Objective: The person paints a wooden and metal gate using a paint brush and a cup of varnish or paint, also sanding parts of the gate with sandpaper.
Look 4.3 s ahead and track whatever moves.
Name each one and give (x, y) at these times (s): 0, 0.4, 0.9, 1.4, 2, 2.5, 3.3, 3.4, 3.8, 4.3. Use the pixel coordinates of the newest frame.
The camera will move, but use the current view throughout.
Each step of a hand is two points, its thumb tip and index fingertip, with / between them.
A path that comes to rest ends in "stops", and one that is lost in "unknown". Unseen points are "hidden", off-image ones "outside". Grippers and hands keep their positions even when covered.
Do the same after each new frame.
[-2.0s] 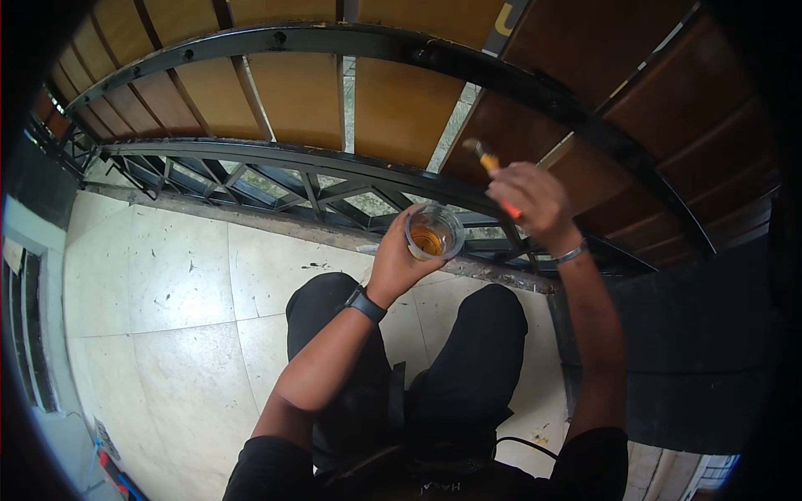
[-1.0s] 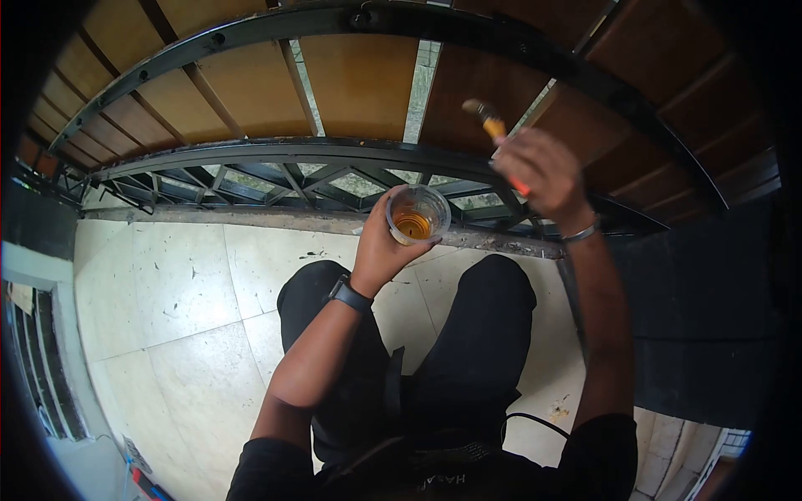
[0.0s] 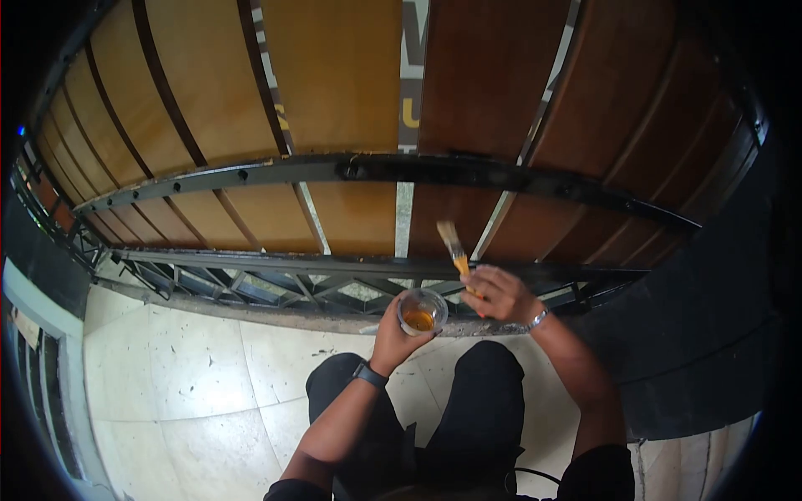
clear plastic cup of varnish: (422, 313) (427, 309) (429, 323) (427, 327) (444, 331) (444, 327) (469, 288) (464, 290) (432, 305) (419, 313)
paint brush with yellow and orange handle: (462, 264) (517, 248) (517, 269) (518, 272) (477, 338) (489, 343) (535, 258) (541, 251) (516, 271) (514, 273)
left hand: (436, 332)/(411, 294) (441, 328)/(417, 290) (446, 344)/(424, 303) (443, 348)/(421, 305) (451, 352)/(443, 306) (452, 349)/(437, 303) (483, 310)/(462, 268) (477, 312)/(456, 270) (451, 327)/(426, 283) (437, 333)/(411, 289)
right hand: (474, 297)/(469, 293) (519, 278)/(522, 276) (525, 290)/(523, 285) (520, 301)/(520, 297) (476, 344)/(485, 332) (506, 346)/(512, 339) (547, 272)/(550, 264) (549, 270)/(552, 260) (524, 283)/(525, 273) (522, 286)/(523, 274)

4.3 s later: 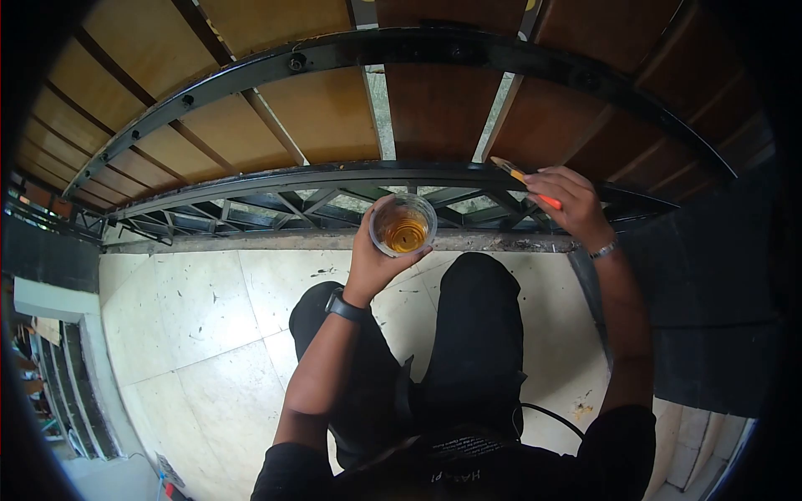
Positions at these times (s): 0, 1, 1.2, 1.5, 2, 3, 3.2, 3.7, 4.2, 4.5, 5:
paint brush with yellow and orange handle: (523, 179) (552, 172) (530, 168) (568, 163) (588, 153) (582, 162) (605, 166) (624, 154) (593, 170) (600, 161) (607, 142)
left hand: (426, 251)/(394, 197) (423, 254)/(396, 199) (426, 256)/(400, 201) (427, 255)/(401, 200) (434, 258)/(409, 202) unknown
right hand: (533, 196)/(534, 181) (563, 197)/(565, 184) (544, 186)/(541, 171) (577, 182)/(578, 167) (594, 182)/(598, 167) (592, 180)/(591, 164) (609, 190)/(611, 175) (618, 185)/(625, 178) (597, 201)/(597, 193) (595, 200)/(599, 193) (594, 184)/(602, 176)

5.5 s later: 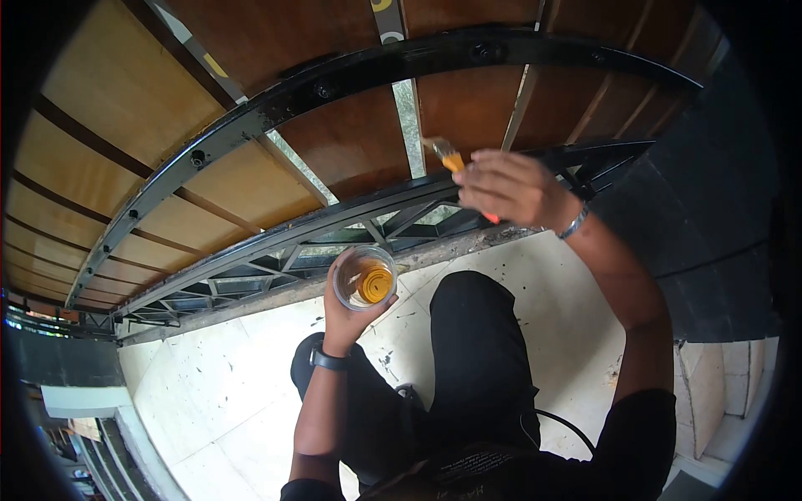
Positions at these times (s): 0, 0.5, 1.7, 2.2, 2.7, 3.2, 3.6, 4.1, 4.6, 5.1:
clear plastic cup of varnish: (359, 280) (354, 282) (359, 289) (364, 290) (349, 343) hidden hidden hidden hidden hidden
paint brush with yellow and orange handle: (456, 167) (453, 181) (461, 120) (430, 211) (517, 177) hidden hidden hidden hidden hidden
right hand: (477, 202)/(469, 194) (467, 219)/(463, 214) (472, 176)/(471, 163) (449, 245)/(442, 242) (526, 230)/(529, 219) unknown

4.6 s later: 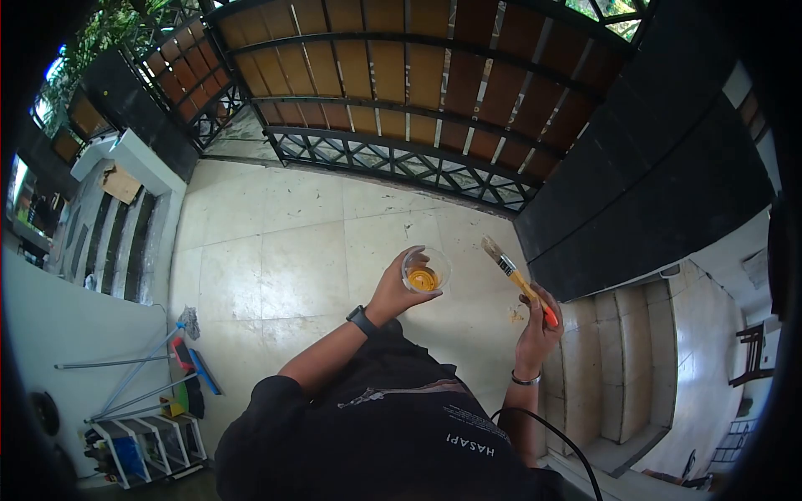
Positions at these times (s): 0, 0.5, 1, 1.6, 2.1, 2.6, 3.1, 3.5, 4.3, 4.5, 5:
clear plastic cup of varnish: (426, 272) (372, 164) (373, 79) (394, 54) (404, 55) (407, 59) (405, 59) (406, 63) (381, 79) (367, 105) (373, 140)
paint brush with yellow and orange handle: (519, 281) (503, 149) (482, 98) (479, 90) (479, 72) (478, 76) (471, 108) (483, 77) (465, 139) (459, 140) (454, 139)
left hand: (438, 294)/(422, 248) (386, 180)/(371, 147) (381, 92)/(375, 69) (394, 66)/(398, 46) (403, 67)/(411, 49) (404, 70)/(414, 53) (404, 70)/(411, 54) (404, 73)/(412, 58) (387, 90)/(384, 72) (376, 115)/(369, 95) (384, 153)/(374, 126)
right hand: (537, 298)/(538, 288) (515, 158)/(517, 156) (490, 105)/(490, 107) (480, 95)/(481, 97) (481, 76)/(482, 78) (479, 83)/(479, 84) (472, 109)/(471, 112) (485, 85)/(485, 87) (473, 141)/(471, 145) (469, 141)/(467, 146) (476, 144)/(469, 146)

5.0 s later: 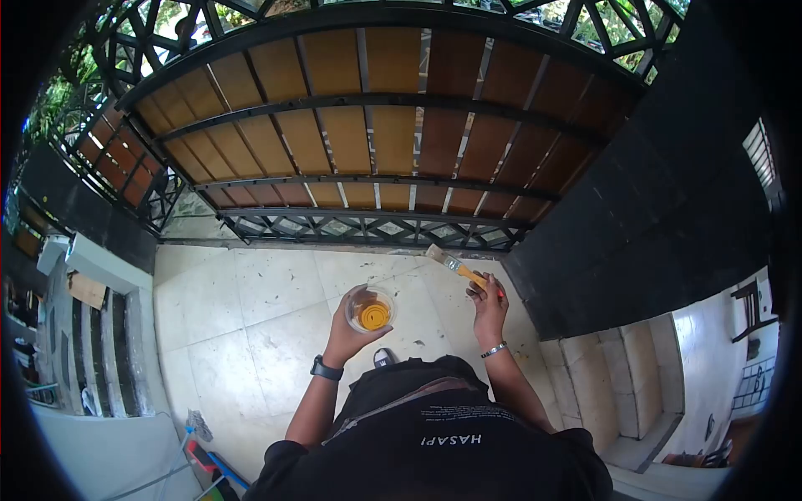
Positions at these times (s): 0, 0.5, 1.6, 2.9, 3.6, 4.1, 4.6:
clear plastic cup of varnish: (371, 311) (510, 391) outside outside outside stops
paint brush with yellow and orange handle: (465, 272) (567, 362) (490, 446) outside outside stops
left hand: (390, 331)/(365, 287) (523, 406)/(509, 368) outside outside outside stops
right hand: (494, 278)/(483, 276) (586, 372)/(578, 366) (508, 451)/(498, 451) outside outside stops

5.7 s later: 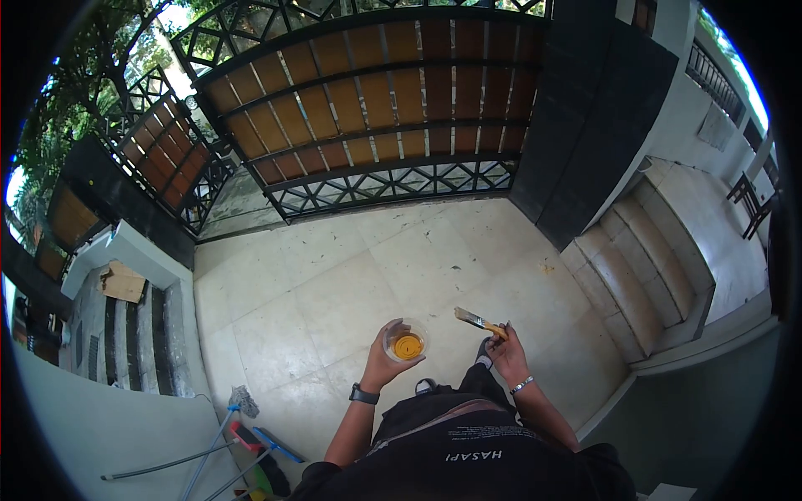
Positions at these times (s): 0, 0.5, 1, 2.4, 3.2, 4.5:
clear plastic cup of varnish: (405, 343) (439, 319) (554, 256) (701, 150) (706, 101) hidden
paint brush with yellow and orange handle: (484, 323) (522, 321) (614, 288) (717, 211) (726, 141) hidden
left hand: (423, 359)/(402, 322) (455, 339)/(438, 298) (563, 275)/(554, 235) (704, 160)/(699, 142) (712, 110)/(703, 95) unknown
right hand: (510, 323)/(502, 327) (547, 327)/(539, 329) (627, 304)/(622, 301) (722, 222)/(720, 218) (730, 146)/(728, 144) unknown

